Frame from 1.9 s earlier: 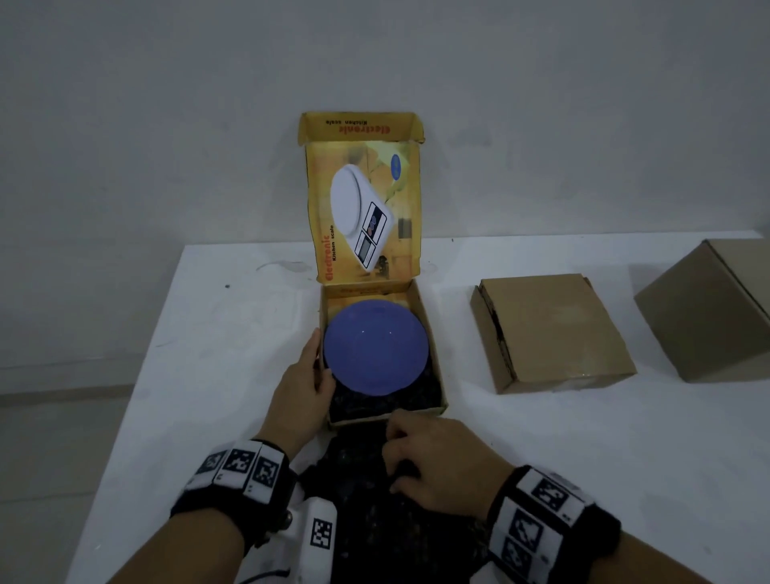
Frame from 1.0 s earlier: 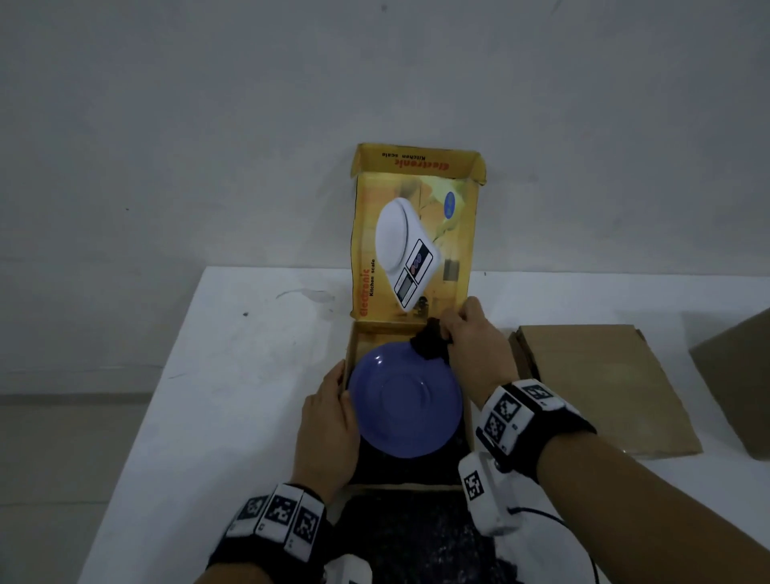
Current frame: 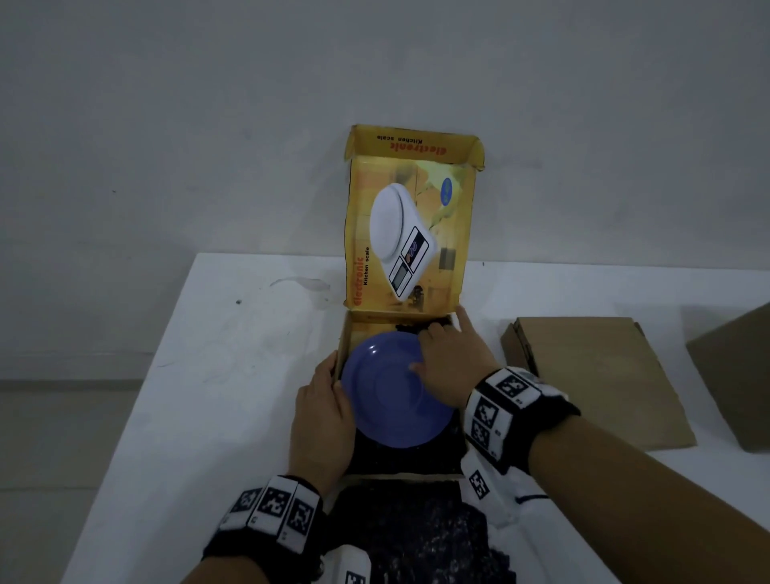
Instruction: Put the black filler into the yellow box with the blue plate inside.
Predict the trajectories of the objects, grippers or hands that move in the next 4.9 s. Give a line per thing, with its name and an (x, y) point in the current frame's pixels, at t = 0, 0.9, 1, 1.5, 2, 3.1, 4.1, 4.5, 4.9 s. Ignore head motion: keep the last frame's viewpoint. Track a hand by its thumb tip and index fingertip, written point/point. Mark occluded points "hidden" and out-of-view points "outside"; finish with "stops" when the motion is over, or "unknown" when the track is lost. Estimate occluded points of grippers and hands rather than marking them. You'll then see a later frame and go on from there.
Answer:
black bubble wrap piece: hidden (407, 543) (423, 535) (440, 390) (426, 337) (362, 325) (360, 326) (372, 328) (372, 328)
black bubble wrap piece: hidden hidden hidden hidden (418, 494) (418, 494) (418, 494) (418, 494) (412, 540)
left hand: (340, 379)/(340, 350) (345, 401)/(343, 368) (345, 401)/(343, 367) (345, 402)/(345, 369) (348, 383)/(332, 349) (353, 384)/(335, 337) (352, 386)/(336, 340) (368, 396)/(349, 354) (368, 421)/(354, 366)
right hand: (410, 358)/(426, 341) (423, 553)/(423, 534) (431, 532)/(441, 520) (487, 390)/(462, 376) (428, 350)/(443, 347) (378, 341)/(354, 332) (375, 339)/(361, 335) (391, 415)/(383, 399) (431, 545)/(400, 525)

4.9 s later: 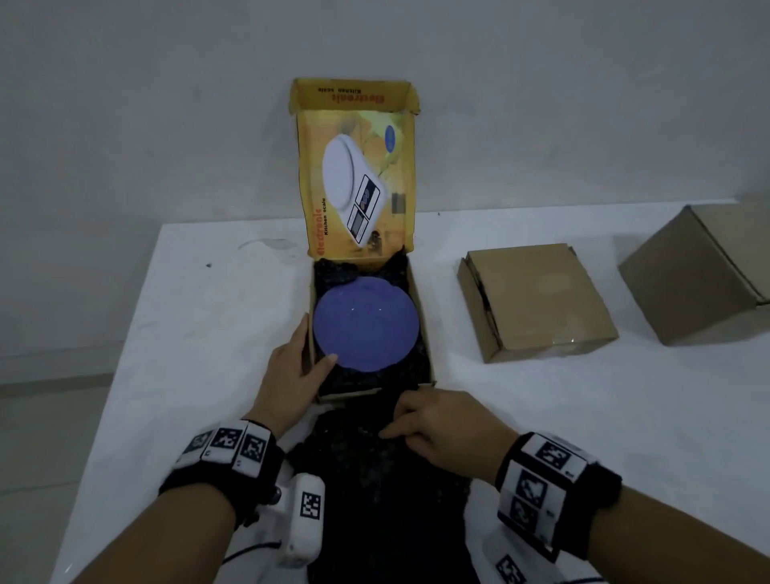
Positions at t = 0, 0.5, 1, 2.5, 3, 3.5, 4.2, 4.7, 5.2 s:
black bubble wrap piece: (385, 440) (430, 356) (355, 260) (350, 272) (336, 274) (342, 273) (349, 272) stops
left hand: (339, 348)/(323, 305) (341, 347)/(321, 308) (330, 324)/(313, 290) (327, 327)/(313, 289) (325, 326)/(310, 290) (326, 326)/(310, 290) (351, 372)/(328, 295) (333, 348)/(313, 305) (316, 358)/(321, 328)
right hand: (401, 438)/(374, 429) (403, 309)/(429, 311) (382, 282)/(361, 254) (390, 280)/(388, 262) (365, 304)/(341, 262) (353, 317)/(333, 264) (392, 365)/(382, 300) (388, 374)/(383, 352) (393, 433)/(379, 421)

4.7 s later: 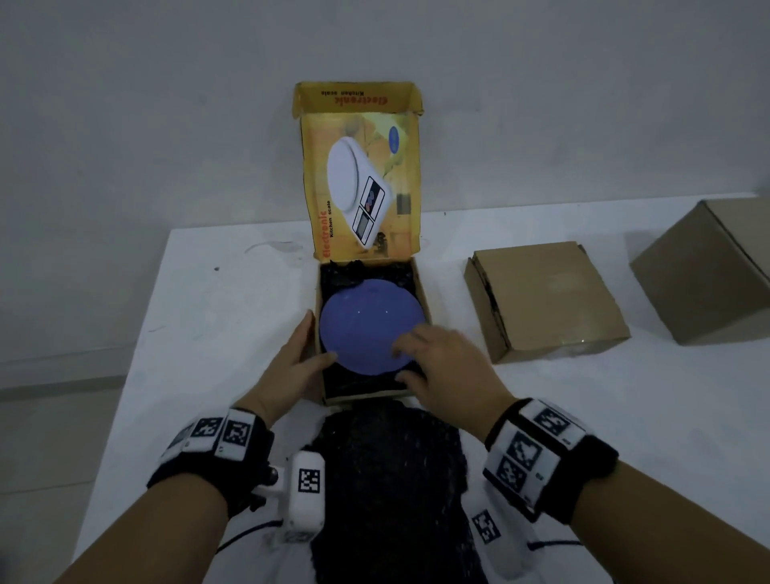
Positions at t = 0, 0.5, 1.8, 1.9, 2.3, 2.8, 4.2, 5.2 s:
black bubble wrap sheet: (387, 452) (384, 453) (375, 321) (375, 321) (375, 321) hidden hidden hidden
black bubble wrap sheet: hidden hidden (381, 459) (377, 458) (387, 438) (360, 330) (371, 330) hidden
large black bubble wrap sheet: hidden hidden hidden hidden hidden (372, 458) (411, 464) (359, 299)
left hand: (339, 350)/(319, 306) (323, 360)/(328, 329) (319, 350)/(329, 327) (318, 351)/(326, 328) (319, 353)/(325, 328) (323, 351)/(329, 328) (334, 363)/(327, 329) (334, 371)/(315, 331)
right hand: (395, 376)/(389, 353) (400, 435)/(386, 423) (361, 419)/(366, 404) (377, 467)/(363, 427) (401, 398)/(388, 388) (345, 341)/(341, 291) (414, 379)/(399, 377) (335, 359)/(345, 302)

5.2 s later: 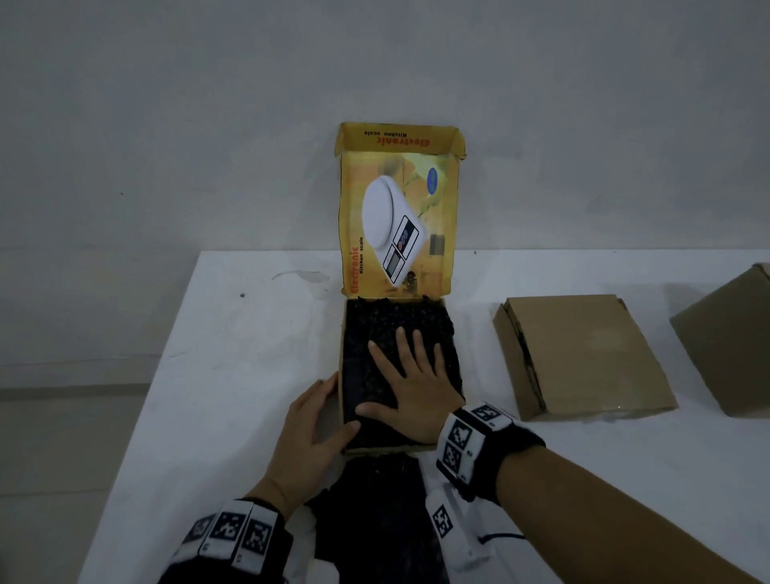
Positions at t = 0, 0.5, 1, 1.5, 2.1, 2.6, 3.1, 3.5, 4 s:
large black bubble wrap sheet: (397, 361) (407, 395) (407, 395) hidden hidden hidden hidden hidden hidden
long black bubble wrap sheet: (379, 524) (384, 551) (393, 485) (395, 372) (395, 369) (394, 371) (395, 371) stops
left hand: (356, 420)/(337, 371) (353, 410)/(346, 372) (338, 394)/(347, 371) (346, 405)/(339, 371) (360, 415)/(337, 371) (360, 415)/(339, 370) (362, 416)/(328, 362) (350, 357)/(350, 306) (351, 328)/(347, 297)
right hand: (358, 406)/(370, 343) (396, 517)/(382, 468) (430, 423)/(425, 415) (400, 327)/(407, 267) (389, 376)/(414, 321) (388, 392)/(406, 338) (393, 341)/(410, 304) (447, 403)/(412, 314) (440, 391)/(422, 318)

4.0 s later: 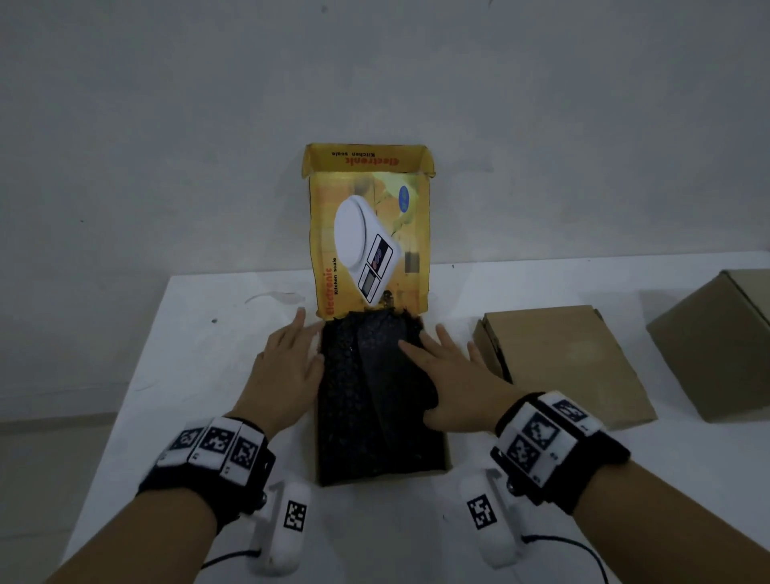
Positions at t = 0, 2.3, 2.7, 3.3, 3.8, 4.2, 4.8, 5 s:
yellow cardboard box: (373, 324) (379, 352) (381, 372) (380, 410) stops
left hand: (325, 353)/(322, 320) (300, 273)/(332, 279) (330, 312)/(334, 310) (349, 386)/(326, 336) (351, 418)/(329, 361) (372, 434)/(333, 360) stops

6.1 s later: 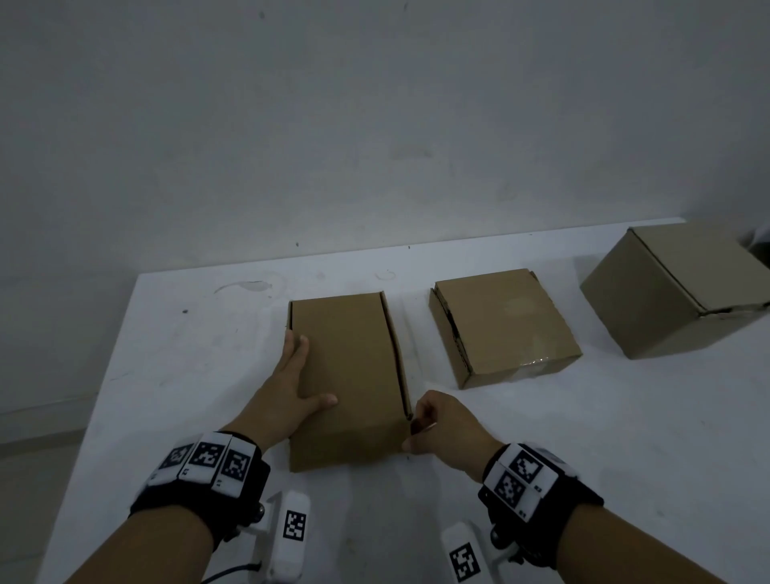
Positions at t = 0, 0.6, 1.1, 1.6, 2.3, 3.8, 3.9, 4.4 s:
left hand: (336, 395)/(301, 333) (337, 394)/(302, 332) (337, 393)/(300, 331) (336, 392)/(301, 331) (337, 392)/(301, 331) (285, 452)/(289, 455) (290, 451)/(292, 452) (310, 459)/(297, 365)
right hand: (402, 450)/(421, 424) (408, 441)/(420, 421) (407, 433)/(418, 413) (408, 442)/(422, 421) (409, 446)/(415, 427) (338, 436)/(330, 376) (339, 436)/(328, 374) (342, 443)/(327, 375)

